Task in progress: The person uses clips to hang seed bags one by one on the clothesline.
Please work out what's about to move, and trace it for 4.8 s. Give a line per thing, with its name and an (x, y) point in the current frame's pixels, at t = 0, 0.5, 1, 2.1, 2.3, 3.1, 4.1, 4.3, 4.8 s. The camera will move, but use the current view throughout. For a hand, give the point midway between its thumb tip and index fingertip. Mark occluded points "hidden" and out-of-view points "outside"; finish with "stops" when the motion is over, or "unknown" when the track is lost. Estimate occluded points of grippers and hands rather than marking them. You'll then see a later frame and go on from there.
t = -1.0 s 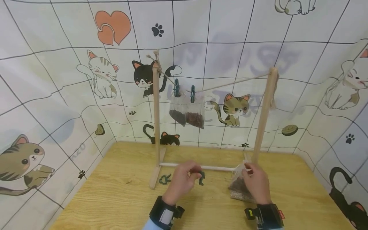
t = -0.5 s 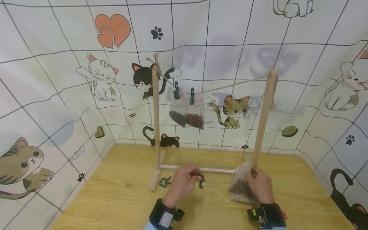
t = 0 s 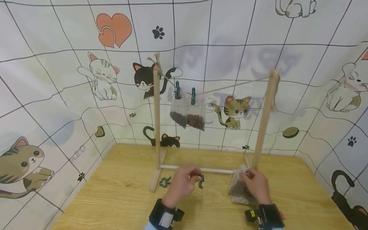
dark green clip: (201, 181) (200, 180) (203, 171) (215, 92) (216, 88) (216, 93) (218, 95) stops
bag of reddish-brown seeds: (239, 183) (240, 183) (238, 180) (226, 141) (225, 137) (220, 120) (215, 114) stops
left hand: (204, 176) (203, 176) (204, 167) (217, 84) (218, 79) (218, 83) (223, 88) (222, 89) (213, 96)
right hand: (245, 173) (245, 174) (243, 170) (233, 130) (233, 125) (229, 106) (226, 98) (226, 99) (235, 99)

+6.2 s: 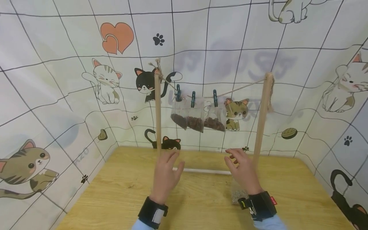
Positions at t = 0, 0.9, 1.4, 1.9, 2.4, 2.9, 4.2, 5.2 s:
dark green clip: (168, 184) (168, 184) (168, 184) (168, 184) (171, 185) (174, 177) (200, 173) (197, 175)
left hand: (183, 158) (176, 169) (168, 173) (171, 184) (171, 187) (180, 178) (200, 170) (196, 172)
right hand: (227, 155) (217, 171) (201, 177) (193, 182) (193, 182) (198, 178) (203, 178) (222, 172)

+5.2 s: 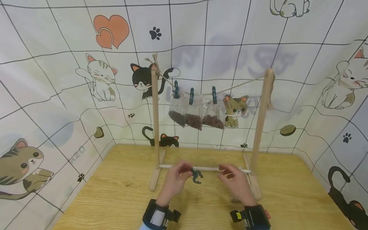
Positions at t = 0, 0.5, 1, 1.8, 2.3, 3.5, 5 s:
dark green clip: (196, 175) (197, 178) (198, 179) (199, 180) (208, 172) (240, 97) (239, 89)
bag of pale seeds: (237, 195) (237, 195) (240, 187) (242, 189) (246, 189) (261, 144) (257, 115)
left hand: (195, 170) (195, 173) (196, 174) (198, 174) (207, 167) (239, 89) (241, 77)
right hand: (220, 170) (245, 170) (245, 174) (244, 177) (245, 177) (251, 130) (251, 96)

